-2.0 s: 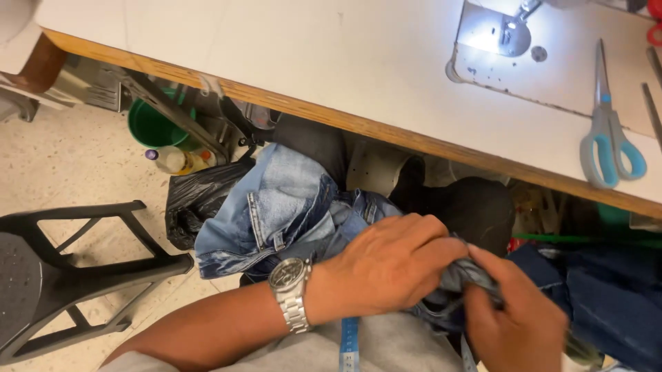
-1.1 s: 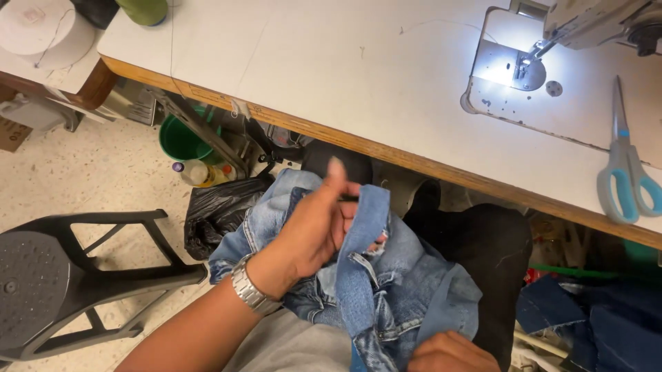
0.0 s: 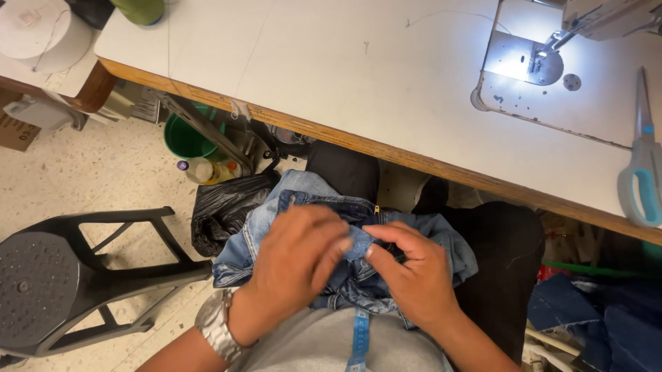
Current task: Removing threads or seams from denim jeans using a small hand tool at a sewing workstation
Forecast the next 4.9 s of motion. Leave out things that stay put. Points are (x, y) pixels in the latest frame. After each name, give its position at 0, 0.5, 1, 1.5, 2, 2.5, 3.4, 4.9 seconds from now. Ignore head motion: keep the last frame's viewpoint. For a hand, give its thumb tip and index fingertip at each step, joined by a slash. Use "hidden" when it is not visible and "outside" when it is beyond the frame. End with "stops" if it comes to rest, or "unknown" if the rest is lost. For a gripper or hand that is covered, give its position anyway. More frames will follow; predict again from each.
blue denim jeans: (341, 240) (338, 238) (336, 236) (352, 250) (351, 237) (336, 237) (335, 241) (332, 246)
thin metal cutter blade: outside outside outside outside outside (580, 224) hidden (403, 288)
left hand: (348, 242)/(347, 225) (353, 257)/(351, 252) (345, 272)/(349, 269) (409, 277)/(377, 297) (413, 257)/(399, 281) (410, 254)/(377, 276) (412, 261)/(386, 282) (399, 281)/(367, 297)
right hand: (368, 249)/(366, 229) (368, 259)/(361, 247) (377, 277)/(367, 249) (430, 250)/(410, 229) outside (594, 260)/(582, 254) (448, 277)/(441, 261) (438, 305)/(434, 281)

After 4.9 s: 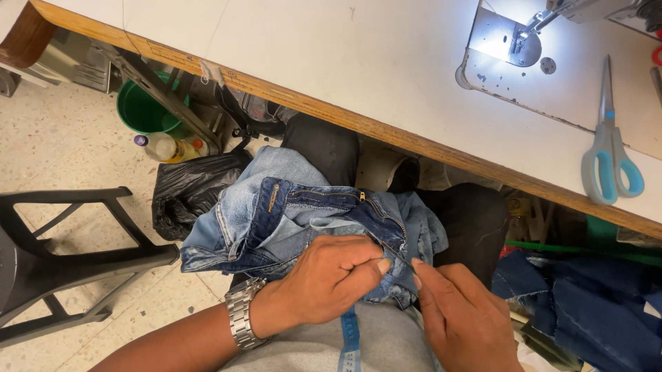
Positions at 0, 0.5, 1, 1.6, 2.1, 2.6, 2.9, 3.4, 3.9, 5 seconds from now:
blue denim jeans: (316, 225) (319, 223) (319, 231) (313, 230) (312, 236) (303, 252) (314, 259) (313, 254) (315, 232) (316, 223)
thin metal cutter blade: (408, 265) (393, 255) (377, 245) (406, 247) (451, 248) (459, 225) (410, 188) (377, 204) (445, 180) (421, 240)
left hand: (384, 260)/(352, 276) (383, 270)/(359, 286) (331, 277)/(312, 293) (347, 275)/(355, 263) (317, 235)/(310, 212) (299, 205)/(292, 192) (302, 188)/(284, 179) (122, 95)/(95, 83) (374, 254)/(349, 203) (371, 251)/(353, 266)
right hand: (419, 283)/(416, 259) (422, 284)/(416, 261) (363, 263)/(351, 256) (384, 260)/(367, 210) (403, 256)/(397, 251) (430, 214)/(416, 239) (366, 200)/(364, 211) (354, 214)/(358, 222) (395, 180)/(395, 188) (414, 248)/(408, 222)

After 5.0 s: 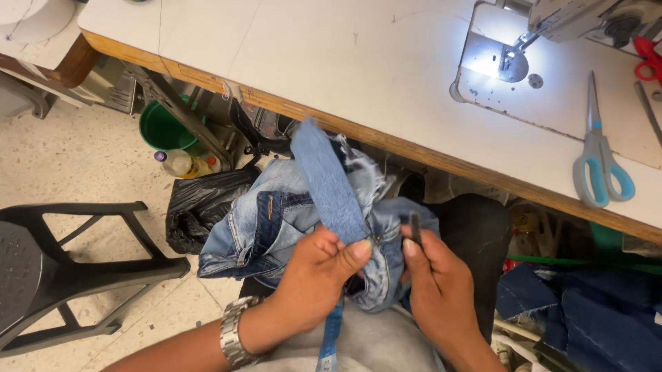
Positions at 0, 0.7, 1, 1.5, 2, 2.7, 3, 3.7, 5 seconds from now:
blue denim jeans: (321, 222) (328, 230) (328, 234) (327, 236) (331, 237) (329, 233) (330, 233) (330, 232) (331, 249)
thin metal cutter blade: (416, 232) (407, 274) (402, 279) (402, 296) (420, 306) (415, 290) (412, 290) (410, 292) (408, 357)
left hand: (371, 245)/(354, 261) (368, 260)/(363, 287) (372, 272)/(356, 289) (385, 288)/(350, 304) (394, 289)/(349, 293) (386, 275)/(349, 288) (387, 276)/(355, 291) (397, 286)/(347, 304) (415, 308)/(363, 332)
right hand: (413, 246)/(407, 224) (416, 300)/(420, 266) (413, 309)/(416, 273) (408, 321)/(411, 284) (425, 305)/(408, 297) (423, 320)/(421, 285) (422, 318)/(424, 286) (419, 322)/(419, 291) outside/(413, 348)

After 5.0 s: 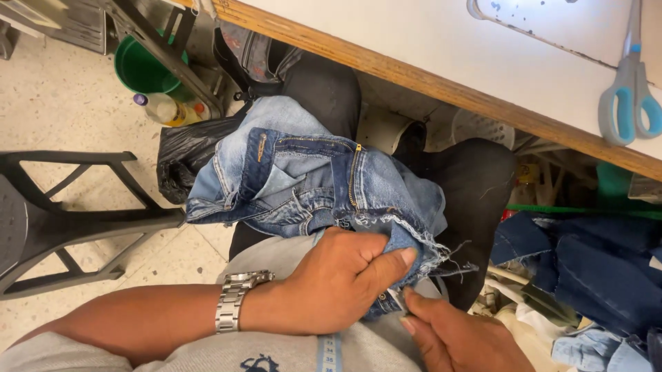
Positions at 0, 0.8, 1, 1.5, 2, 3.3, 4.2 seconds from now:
blue denim jeans: (321, 191) (324, 190) (328, 188) (332, 184) (335, 183) (344, 194) (345, 194)
thin metal cutter blade: (400, 301) (444, 270) (475, 263) (448, 252) (445, 255) (438, 271) (433, 298)
left hand: (410, 253)/(354, 277) (396, 258)/(367, 273) (403, 238)/(400, 241) (421, 222)/(400, 238) (428, 234)/(406, 253) (432, 260)/(379, 271) (447, 270)/(394, 285)
right hand: (408, 324)/(406, 293) (452, 304)/(435, 264) (474, 300)/(482, 250) (450, 276)/(466, 244) (451, 283)/(459, 254) (451, 307)/(451, 261) (450, 326)/(438, 288)

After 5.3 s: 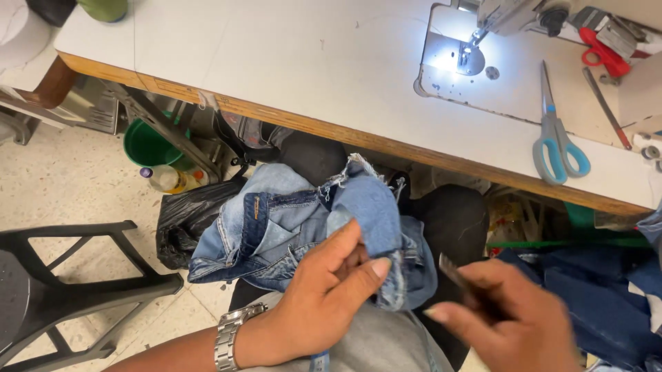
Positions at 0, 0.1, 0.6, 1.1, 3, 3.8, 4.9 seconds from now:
blue denim jeans: (316, 229) (317, 228) (355, 244) (347, 255) (337, 235) (327, 229) (312, 228)
thin metal cutter blade: (463, 284) (474, 282) (532, 270) (492, 267) hidden (598, 357) (431, 258)
left hand: (384, 263)/(357, 272) (391, 264)/(363, 274) (403, 212)/(409, 210) (381, 225)/(397, 199) (340, 165)/(344, 188) (325, 144)/(329, 175) (386, 260)/(392, 254)
right hand: (429, 307)/(451, 274) (378, 316)/(416, 267) (473, 268)/(472, 247) (457, 261)/(443, 262) (528, 319)/(525, 306) (533, 329)/(510, 329) (410, 261)/(406, 262)

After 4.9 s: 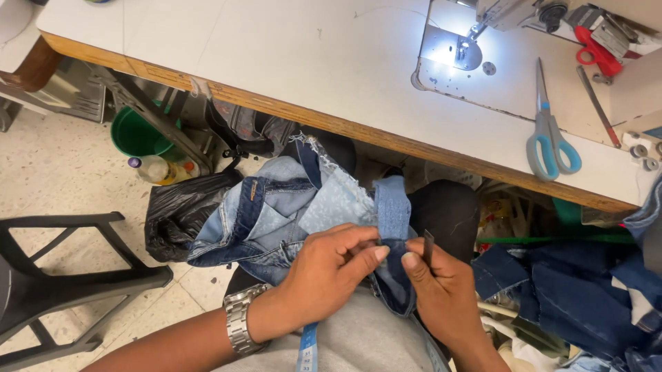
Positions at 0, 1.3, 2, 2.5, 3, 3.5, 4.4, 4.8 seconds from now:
thin metal cutter blade: (428, 251) (342, 258) (388, 262) (400, 284) (388, 317) (395, 331) (382, 340) (386, 302)
left hand: (385, 252)/(391, 246) (328, 210)/(325, 211) (342, 234)/(316, 259) (372, 268)/(338, 288) (376, 287)/(358, 298) (383, 301)/(371, 305) (379, 287)/(359, 295) (373, 250)/(343, 262)
right hand: (408, 254)/(403, 255) (335, 270)/(335, 246) (398, 281)/(390, 244) (415, 292)/(388, 273) (397, 337)/(383, 306) (402, 353)/(386, 312) (390, 363)/(384, 328) (372, 322)/(378, 292)

